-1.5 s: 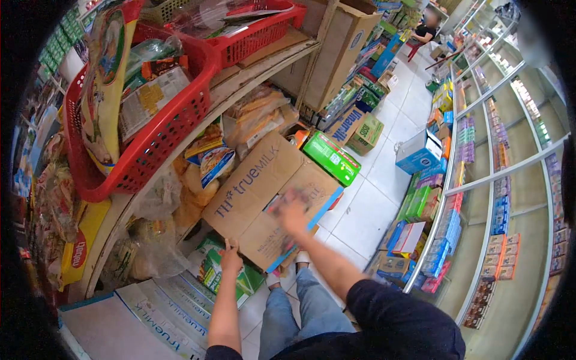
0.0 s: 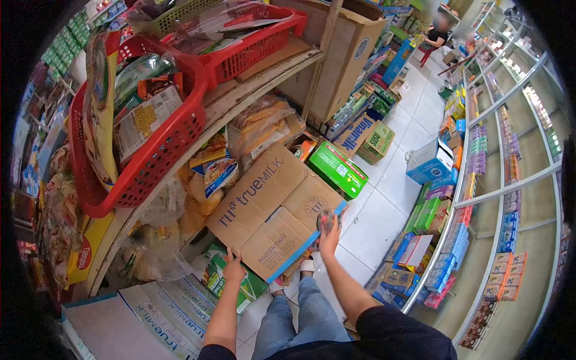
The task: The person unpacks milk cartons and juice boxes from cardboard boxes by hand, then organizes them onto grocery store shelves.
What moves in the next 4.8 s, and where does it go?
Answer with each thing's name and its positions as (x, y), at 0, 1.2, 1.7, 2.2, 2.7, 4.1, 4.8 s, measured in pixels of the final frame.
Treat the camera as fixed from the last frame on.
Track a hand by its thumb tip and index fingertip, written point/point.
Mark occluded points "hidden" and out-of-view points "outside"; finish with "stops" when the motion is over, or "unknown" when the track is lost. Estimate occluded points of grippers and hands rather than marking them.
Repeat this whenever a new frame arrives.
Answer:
red and grey patterned cloth: (326, 221) (270, 297) (240, 272) (235, 257) (236, 258) (230, 246) (294, 302)
left hand: (240, 268)/(238, 249) (252, 270)/(237, 258) (235, 269)/(228, 263) (216, 246)/(223, 247) (220, 240)/(229, 238) (217, 241)/(226, 240) (278, 292)/(286, 289)
right hand: (322, 227)/(333, 215) (267, 274)/(268, 274) (250, 260)/(249, 240) (271, 247)/(256, 221) stops

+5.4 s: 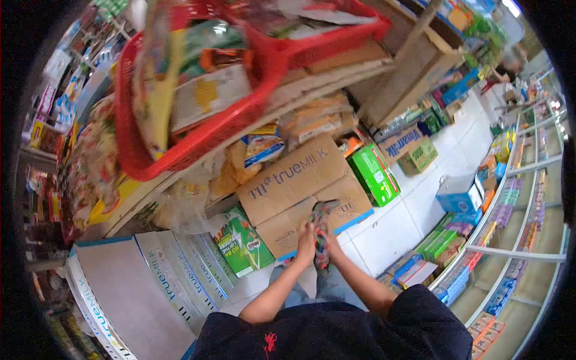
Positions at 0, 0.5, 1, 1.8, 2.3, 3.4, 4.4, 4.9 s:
red and grey patterned cloth: (321, 229) (363, 181) (329, 154) (345, 149) (347, 164) (365, 190) (375, 220) (378, 291)
left hand: (309, 224)/(309, 217) (329, 180)/(317, 168) (328, 183)/(316, 171) (329, 183)/(316, 171) (329, 184)/(315, 171) (329, 183)/(316, 171) (274, 237)/(267, 223) (312, 280)/(310, 264)
right hand: (316, 233)/(318, 223) (370, 183)/(368, 174) (335, 147)/(336, 145) (341, 152)/(345, 143) (343, 163)/(346, 160) (363, 185)/(363, 185) (376, 220)/(378, 212) (385, 282)/(387, 271)

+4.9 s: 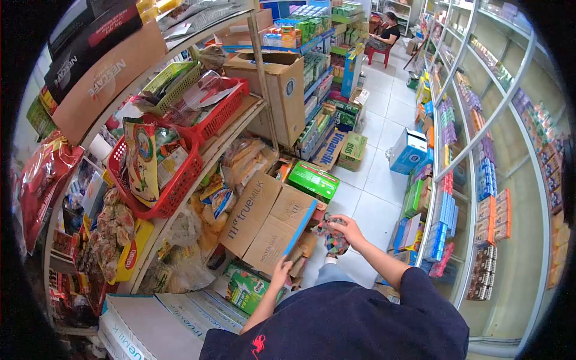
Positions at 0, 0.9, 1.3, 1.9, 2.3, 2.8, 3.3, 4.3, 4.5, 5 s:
red and grey patterned cloth: (333, 236) (384, 146) (356, 114) (306, 46) (264, 58) (240, 54) (243, 53) (276, 59) (265, 65) (260, 68)
brown TH true MILK cardboard box: (267, 223) (269, 195) stops
left hand: (290, 263)/(286, 256) (380, 146)/(371, 138) (358, 111)/(348, 110) (299, 61)/(290, 53) (297, 66)/(289, 61) (292, 64)/(286, 60) (292, 65)/(286, 60) (294, 64)/(291, 65) stops
right hand: (330, 225)/(329, 219) (387, 156)/(390, 145) (362, 123)/(353, 103) (306, 48)/(303, 40) (270, 58)/(265, 55) (243, 57)/(242, 51) (244, 54)/(244, 52) (275, 60)/(271, 58) (263, 62)/(261, 63) (230, 60)/(232, 60)

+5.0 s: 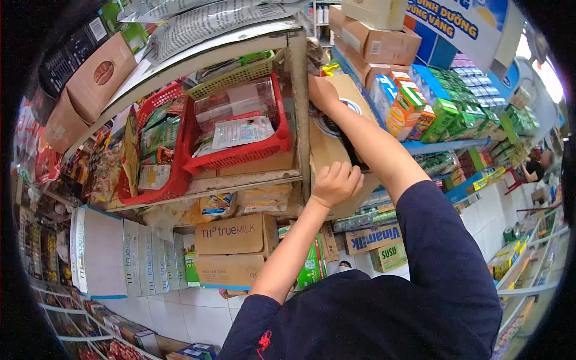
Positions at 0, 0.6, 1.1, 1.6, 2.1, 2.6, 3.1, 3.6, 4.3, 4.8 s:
red and grey patterned cloth: (321, 132) (319, 125) (352, 184) (339, 193) (335, 199) (323, 212) (339, 208) (375, 189) (348, 213) (328, 230)
left hand: (359, 173)/(351, 173) (360, 173)/(352, 173) (357, 163)/(350, 146) (360, 167)/(367, 148) (355, 166)/(362, 148) (361, 159)/(363, 146) (363, 152)/(361, 142) (363, 156)/(358, 139) stops
right hand: (299, 84)/(308, 84) (307, 103)/(311, 102) (323, 170)/(322, 155) (339, 201)/(335, 194) (345, 207)/(337, 202) (329, 217)/(320, 216) (345, 212)/(339, 209) (372, 193)/(380, 183) (346, 215)/(355, 206) (332, 220)/(338, 215)

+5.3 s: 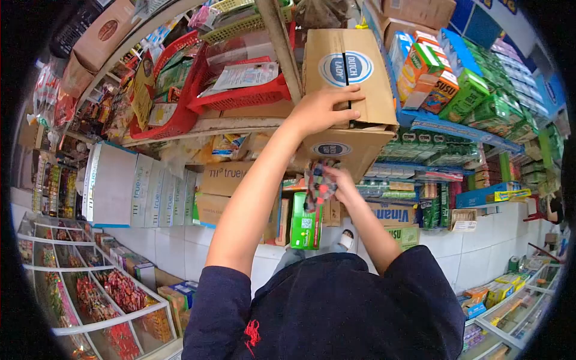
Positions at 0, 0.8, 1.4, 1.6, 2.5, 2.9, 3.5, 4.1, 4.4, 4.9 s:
red and grey patterned cloth: (320, 184) (379, 79) (367, 31) (368, 33) (344, 52) (346, 52) (368, 158) (412, 233) (428, 249) (462, 241)
green Milo carton pack: (492, 110) (492, 110) (492, 110) (492, 110) (492, 110) (492, 110) (492, 110) (492, 110) (493, 113) (531, 137)
left hand: (356, 115)/(361, 96) (363, 91)/(382, 66) (359, 37)/(364, 25) (358, 38)/(361, 27) (340, 49)/(337, 46) (346, 52)/(340, 48) (356, 175)/(364, 145) (482, 139)/(485, 114) (497, 122)/(502, 97) (542, 158)/(541, 127)
right hand: (324, 170)/(322, 168) (364, 139)/(376, 120) (357, 134)/(368, 122) (358, 134)/(367, 122) (359, 133)/(368, 122) (361, 133)/(370, 121) (372, 170)/(388, 140) (420, 232)/(432, 215) (437, 244)/(447, 229) (472, 246)/(481, 227)

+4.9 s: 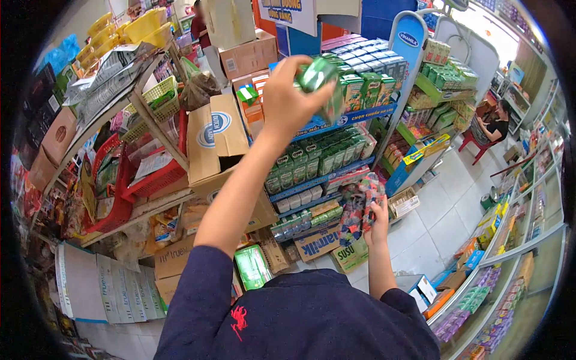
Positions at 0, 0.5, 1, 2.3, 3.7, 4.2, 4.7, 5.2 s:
red and grey patterned cloth: (360, 207) (332, 240) (318, 230) (305, 246) (290, 244) (318, 219) (330, 213) (304, 246)
green Milo carton pack: (321, 85) (314, 211) (303, 207) (293, 209) (287, 209) (296, 218) (304, 217) (294, 205)
left hand: (330, 89)/(313, 72) (306, 214)/(313, 179) (295, 194)/(304, 180) (281, 194)/(292, 175) (281, 192)/(293, 179) (293, 240)/(295, 200) (299, 239)/(300, 200) (286, 186)/(289, 175)
right hand: (371, 203)/(375, 186) (329, 225)/(332, 207) (303, 235)/(315, 215) (295, 249)/(301, 230) (290, 254)/(285, 238) (307, 226)/(307, 201) (319, 218)/(318, 201) (302, 235)/(306, 209)

